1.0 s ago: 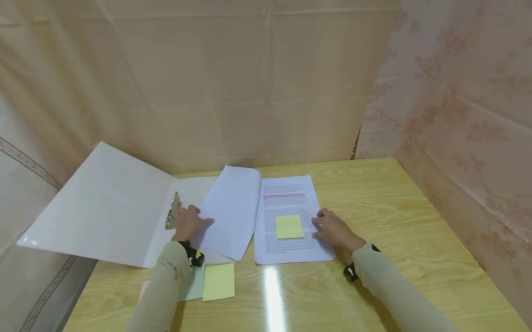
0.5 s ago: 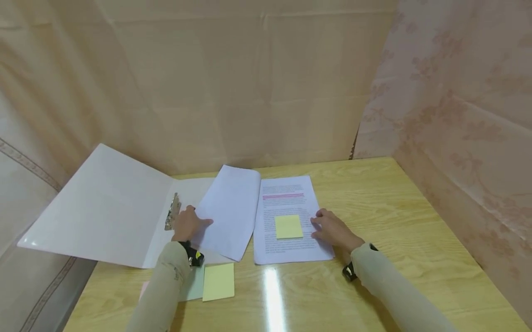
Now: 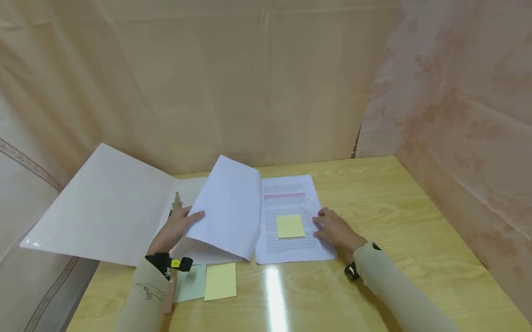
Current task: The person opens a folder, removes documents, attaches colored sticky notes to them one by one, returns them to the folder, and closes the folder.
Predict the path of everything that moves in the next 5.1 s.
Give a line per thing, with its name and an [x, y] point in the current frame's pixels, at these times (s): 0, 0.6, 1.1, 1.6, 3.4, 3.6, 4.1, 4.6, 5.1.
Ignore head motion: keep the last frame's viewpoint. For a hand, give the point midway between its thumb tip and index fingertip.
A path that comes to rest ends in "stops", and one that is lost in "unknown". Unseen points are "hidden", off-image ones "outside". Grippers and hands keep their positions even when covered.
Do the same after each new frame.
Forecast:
printed paper documents with sticky notes: [273, 216] [278, 215] [287, 218] hidden [293, 219] [293, 220] [294, 221] [291, 219] [290, 217]
left hand: [205, 212] [228, 202] [243, 210] [251, 221] [258, 219] [257, 216] [267, 222] [263, 223] [260, 221]
right hand: [314, 227] [315, 226] [317, 217] unknown

